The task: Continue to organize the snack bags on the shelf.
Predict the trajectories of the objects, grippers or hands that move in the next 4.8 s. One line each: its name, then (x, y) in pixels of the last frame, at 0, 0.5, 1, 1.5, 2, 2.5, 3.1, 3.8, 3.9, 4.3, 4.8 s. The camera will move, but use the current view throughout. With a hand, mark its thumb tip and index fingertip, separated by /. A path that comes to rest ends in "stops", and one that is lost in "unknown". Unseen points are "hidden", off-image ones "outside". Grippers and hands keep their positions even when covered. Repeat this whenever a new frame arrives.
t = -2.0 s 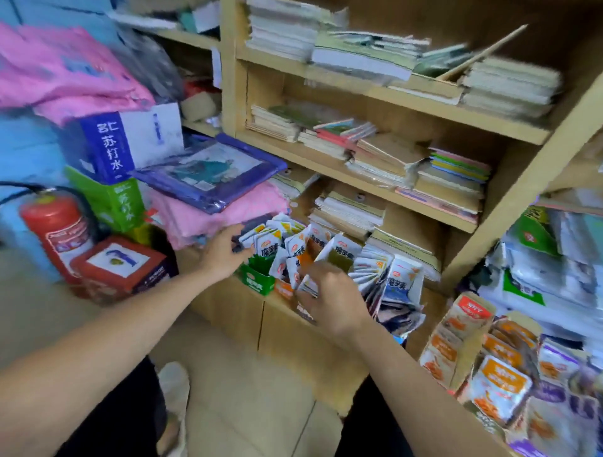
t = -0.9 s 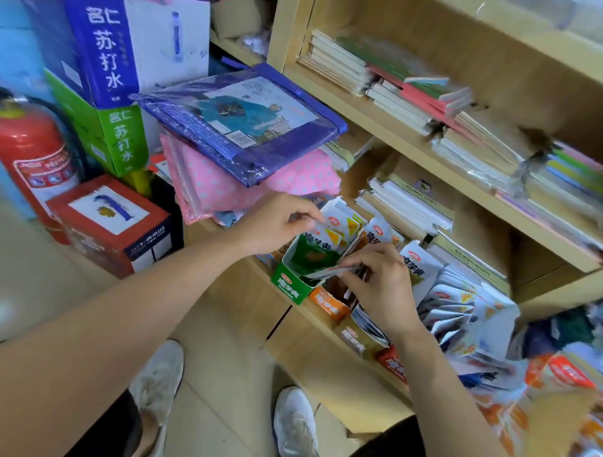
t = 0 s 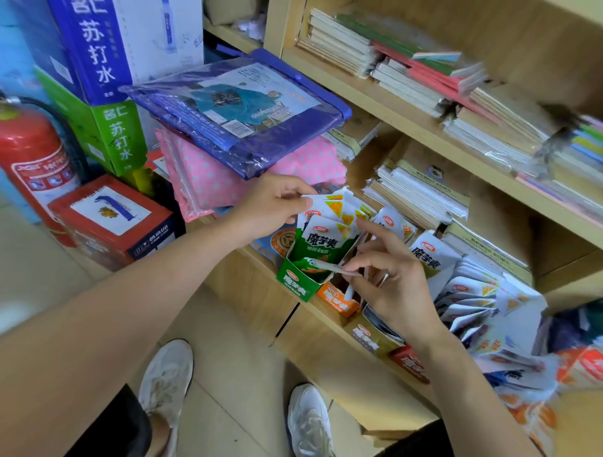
green snack packet: (330, 269) (313, 266) (311, 264) (319, 257) (305, 254) (312, 267) (308, 270) (315, 268) (315, 266) (316, 260) (330, 247)
green snack packet: (318, 240) (316, 227) (311, 220) (320, 236) hidden hidden hidden hidden hidden hidden hidden
left hand: (306, 200)/(315, 199) (301, 204)/(310, 198) (301, 206)/(303, 204) (319, 257)/(326, 239) (297, 234)/(310, 237) (301, 254)/(313, 258) (295, 266)/(311, 262) (299, 258)/(308, 261) (303, 255)/(309, 259) (319, 242)/(318, 244) (345, 213)/(346, 207)
right hand: (346, 274)/(343, 270) (330, 275)/(335, 264) (333, 266)/(332, 249) (341, 259)/(346, 246) (364, 251)/(368, 267) (357, 223)/(358, 204) (352, 223)/(355, 214) (336, 260)/(332, 258) (351, 236)/(346, 240) (371, 207)/(366, 198) (371, 240)/(366, 202)

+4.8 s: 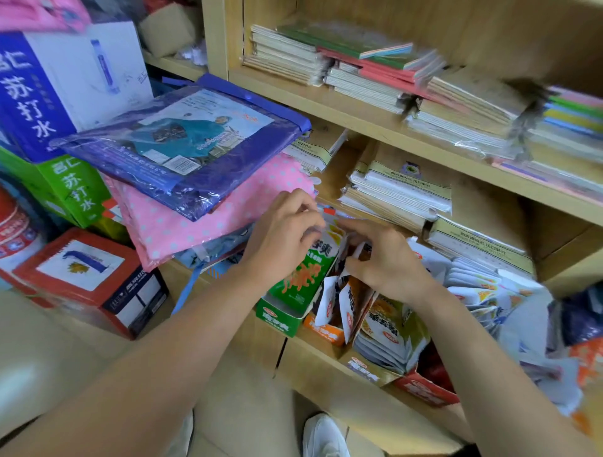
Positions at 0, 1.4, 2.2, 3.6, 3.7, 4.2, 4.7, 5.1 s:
orange snack packet: hidden (359, 254) (382, 239) (386, 227) (393, 220) (381, 237) (383, 236) (386, 243)
orange snack packet: hidden hidden hidden hidden (336, 267) (339, 257) (342, 250) (357, 235)
left hand: (316, 233)/(316, 227) (338, 292)/(324, 273) (337, 261)/(348, 246) (353, 233)/(347, 217) (353, 250)/(343, 237) (337, 235)/(343, 233) (344, 232)/(342, 238) (337, 213)/(343, 207)
right hand: (348, 259)/(336, 218) (387, 242)/(373, 233) (415, 207)/(414, 211) (415, 205)/(418, 208) (428, 200)/(426, 201) (409, 213)/(404, 212) (411, 215)/(407, 216) (398, 221)/(397, 222)

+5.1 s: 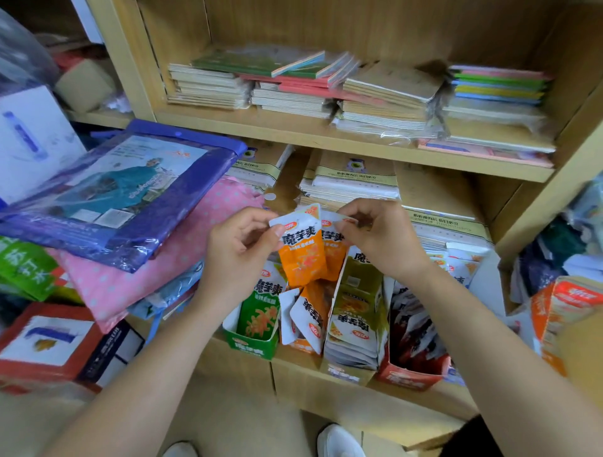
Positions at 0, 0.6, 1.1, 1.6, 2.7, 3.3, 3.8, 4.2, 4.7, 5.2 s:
orange snack packet: (301, 246) (322, 257) (320, 270) hidden hidden hidden hidden hidden hidden hidden
orange snack packet: (312, 316) (312, 316) (304, 319) (301, 298) (319, 268) (307, 291) stops
left hand: (277, 229)/(279, 223) (283, 296)/(299, 271) (305, 309)/(302, 315) (306, 249)/(300, 262) (321, 258)/(312, 220) (299, 247)/(297, 206) (247, 295)/(247, 249) (257, 302)/(255, 240) (262, 280)/(231, 237) (266, 285)/(240, 270)
right hand: (340, 222)/(338, 223) (333, 232)/(330, 227) (326, 253)/(321, 240) (315, 271)/(319, 253) (346, 238)/(335, 224) (348, 238)/(338, 219) (277, 276)/(275, 244) (274, 263)/(276, 244) (274, 244)/(272, 245) (287, 257)/(284, 213)

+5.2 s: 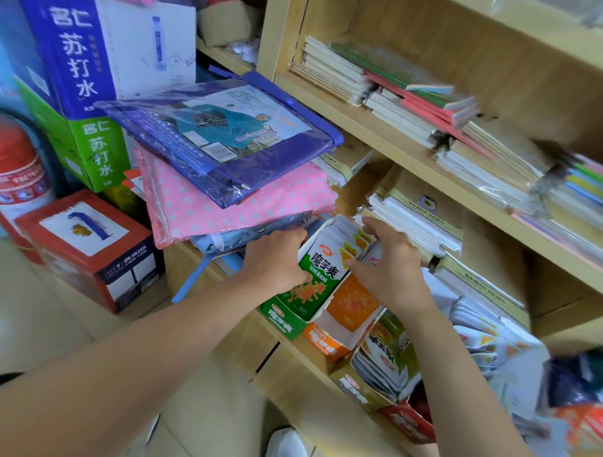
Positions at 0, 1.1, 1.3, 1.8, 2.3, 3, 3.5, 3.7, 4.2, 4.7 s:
olive-gold snack packet: hidden hidden hidden (397, 336) (447, 333) (450, 289) (451, 241) (413, 218) (414, 235) (419, 247)
olive-gold snack packet: hidden hidden hidden (423, 300) (423, 300) (423, 300) (423, 300) (423, 300) (427, 305) (512, 283)
green snack display box: (290, 309) (292, 308) (292, 309) (304, 304) stops
left hand: (312, 274)/(296, 250) (306, 280)/(293, 260) (316, 267)/(314, 238) (367, 405)/(388, 352) (385, 383)/(384, 369) (414, 333)/(419, 301) (430, 230)/(431, 221) (410, 201)/(411, 191) (413, 212)/(415, 207) (413, 223)/(421, 226)
right hand: (347, 259)/(362, 218) (334, 271)/(349, 227) (386, 263)/(384, 247) (409, 389)/(418, 350) (487, 333)/(477, 328) (496, 278)/(490, 290) (506, 285)/(499, 287) (456, 294)/(459, 284) (444, 281)/(439, 281) (560, 257)/(544, 271)

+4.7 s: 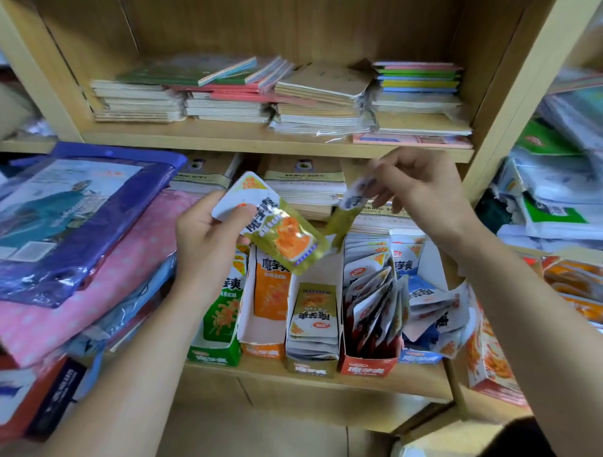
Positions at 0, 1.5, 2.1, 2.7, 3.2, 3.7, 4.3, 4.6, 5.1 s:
left hand: (249, 206)/(254, 205) (313, 342)/(304, 317) (303, 305)/(307, 301) (306, 278)/(301, 281) (309, 307)/(312, 296) (308, 350)/(305, 320) (305, 300)/(308, 303) (305, 335)/(318, 306) (291, 290)/(300, 301)
right hand: (371, 164)/(371, 181) (324, 291)/(318, 279) (330, 273)/(317, 263) (330, 272)/(320, 252) (318, 279)/(323, 267) (325, 277)/(327, 277) (325, 269)/(330, 275) stops

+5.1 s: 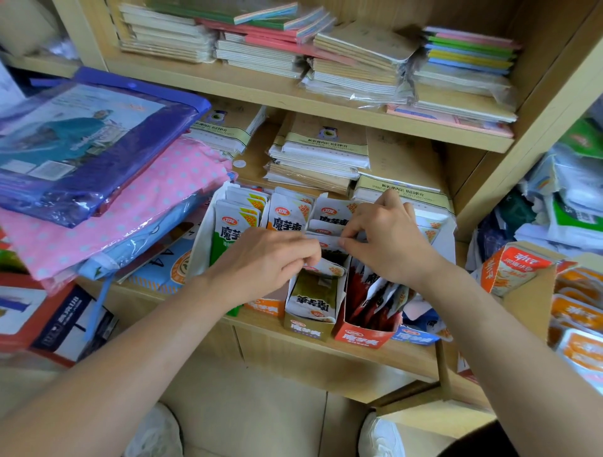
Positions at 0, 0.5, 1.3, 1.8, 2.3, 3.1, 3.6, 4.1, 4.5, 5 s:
olive-gold snack packet: (327, 243) (335, 219) (364, 220) (336, 227) hidden hidden hidden hidden hidden hidden
olive-gold snack packet: hidden (314, 295) (314, 295) (314, 295) (314, 295) (315, 301) (325, 247) (326, 251) (326, 253) (326, 261)
left hand: (301, 251)/(309, 263) (313, 257)/(313, 248) (314, 257)/(311, 258) (313, 252)/(310, 247) (319, 231)/(309, 225) (305, 308)/(306, 300) (314, 223)/(314, 220) (320, 220)/(322, 185) (320, 210)/(312, 189) (340, 219)/(339, 199)
right hand: (339, 235)/(343, 244) (366, 192)/(356, 200) (392, 201)/(398, 174) (343, 203)/(336, 196) (348, 231)/(343, 213) (351, 242)/(340, 206) (357, 260)/(349, 208) (351, 257)/(344, 203) (349, 246)/(351, 190) (356, 247)/(348, 207)

